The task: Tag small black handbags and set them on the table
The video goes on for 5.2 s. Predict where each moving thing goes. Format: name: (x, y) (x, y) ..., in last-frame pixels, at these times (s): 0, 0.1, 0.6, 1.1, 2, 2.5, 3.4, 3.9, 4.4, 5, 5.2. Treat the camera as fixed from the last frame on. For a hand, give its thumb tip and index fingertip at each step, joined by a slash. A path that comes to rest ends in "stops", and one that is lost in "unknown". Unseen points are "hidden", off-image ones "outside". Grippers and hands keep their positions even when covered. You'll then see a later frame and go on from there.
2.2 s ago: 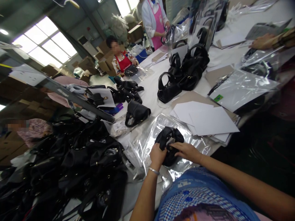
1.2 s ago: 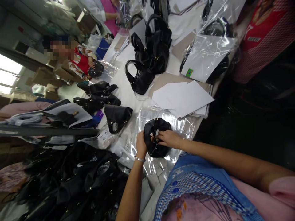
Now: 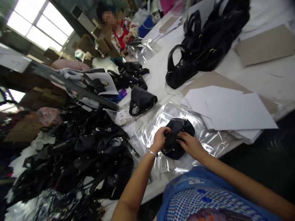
small black handbag: (178, 138) (178, 137) (173, 135) (175, 135) (174, 134) (175, 135) (172, 135) (177, 135) (179, 134) (171, 139) (173, 137)
left hand: (171, 136)/(170, 131) (171, 135)/(171, 131) (167, 134)/(168, 130) (170, 132)/(171, 133) (169, 133)/(169, 132) (168, 134)/(170, 134) (156, 135)/(157, 136) (137, 189)/(138, 185) (152, 208)/(153, 195) (151, 150)/(154, 147) (164, 136)/(163, 133)
right hand: (178, 139)/(175, 135) (177, 137)/(176, 136) (173, 135)/(173, 136) (173, 136)/(173, 136) (173, 137)/(173, 136) (174, 138)/(173, 137) (171, 136)/(173, 136) (175, 136)/(176, 135) (178, 136)/(181, 134) (180, 141)/(179, 138) (183, 145)/(181, 139)

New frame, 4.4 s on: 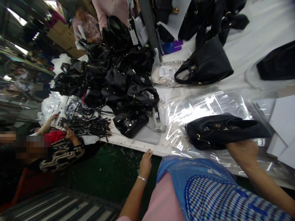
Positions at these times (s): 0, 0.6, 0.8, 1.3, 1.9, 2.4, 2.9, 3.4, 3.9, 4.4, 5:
small black handbag: (224, 132) (217, 131) (220, 132) (224, 132) (230, 135) (229, 134) (231, 132) (231, 133) (231, 130) (227, 131) (222, 133)
left hand: (148, 158)/(153, 152) (188, 127)/(190, 125) (215, 125)/(214, 121) (217, 129)/(216, 118) (215, 129)/(218, 124) (214, 130)/(217, 126) (221, 128)/(220, 124) (217, 129)/(218, 124) (218, 124)/(220, 122) (215, 125)/(217, 119) (219, 127)/(221, 120)
right hand: (223, 133)/(225, 134) (223, 140)/(223, 136) (222, 145)/(222, 138) (222, 144)/(219, 135) (223, 145)/(215, 135) (221, 139)/(218, 137) (220, 135)/(216, 132) (220, 135)/(217, 133) (221, 136)/(220, 133) (243, 143)/(238, 139) (225, 141)/(226, 133)

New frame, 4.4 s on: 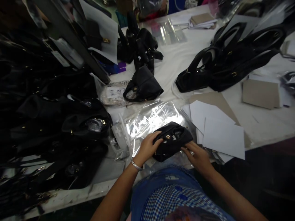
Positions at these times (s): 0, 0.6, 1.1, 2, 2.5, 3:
left hand: (162, 139)/(163, 132) (167, 137)/(167, 130) (168, 140)/(168, 136) (166, 137)/(167, 136) unknown
right hand: (183, 148)/(179, 144) (173, 149)/(173, 140) (171, 143)/(169, 141) (173, 145)/(172, 139) (184, 137)/(188, 130) (185, 130)/(189, 122)

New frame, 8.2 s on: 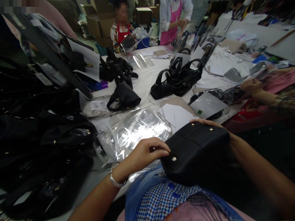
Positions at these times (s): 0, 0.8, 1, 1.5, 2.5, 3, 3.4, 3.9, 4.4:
small black handbag: (195, 152) (194, 152) (193, 152) (192, 153) (178, 145) (161, 143) (145, 132) (136, 124) (136, 124)
white padding strip: hidden hidden hidden hidden hidden hidden (111, 134) (118, 120) hidden
left hand: (172, 156)/(172, 155) (166, 158)/(169, 155) (163, 163)/(174, 160) (165, 166)/(174, 164) unknown
right hand: (200, 122)/(191, 121) (198, 121)/(189, 121) (196, 121)/(188, 121) (196, 121)/(187, 121) (177, 120)/(176, 127) (164, 123)/(163, 130) (162, 128)/(159, 125) (147, 141)/(145, 138) (144, 121)/(145, 116)

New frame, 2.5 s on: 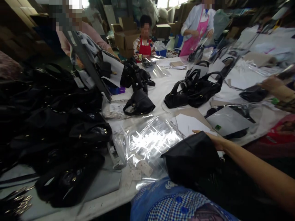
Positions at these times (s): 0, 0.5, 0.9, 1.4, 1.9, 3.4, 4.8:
small black handbag: (193, 160) (173, 154) (157, 140) (148, 131) (148, 130) (169, 147) (169, 147)
white padding strip: hidden hidden (125, 137) (132, 124) hidden (171, 133) (177, 134)
right hand: (194, 133)/(192, 140) (179, 133)/(177, 140) (177, 139)/(173, 135) (158, 150)/(156, 146) (158, 129)/(159, 124) (182, 145)/(179, 142) (180, 137)/(176, 135)

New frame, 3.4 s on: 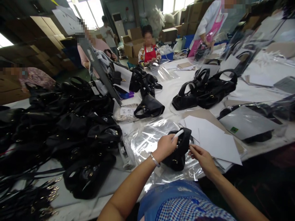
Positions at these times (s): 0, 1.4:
left hand: (178, 138)/(180, 143) (177, 139)/(182, 137)
right hand: (190, 147)/(187, 144) (187, 138)/(183, 137)

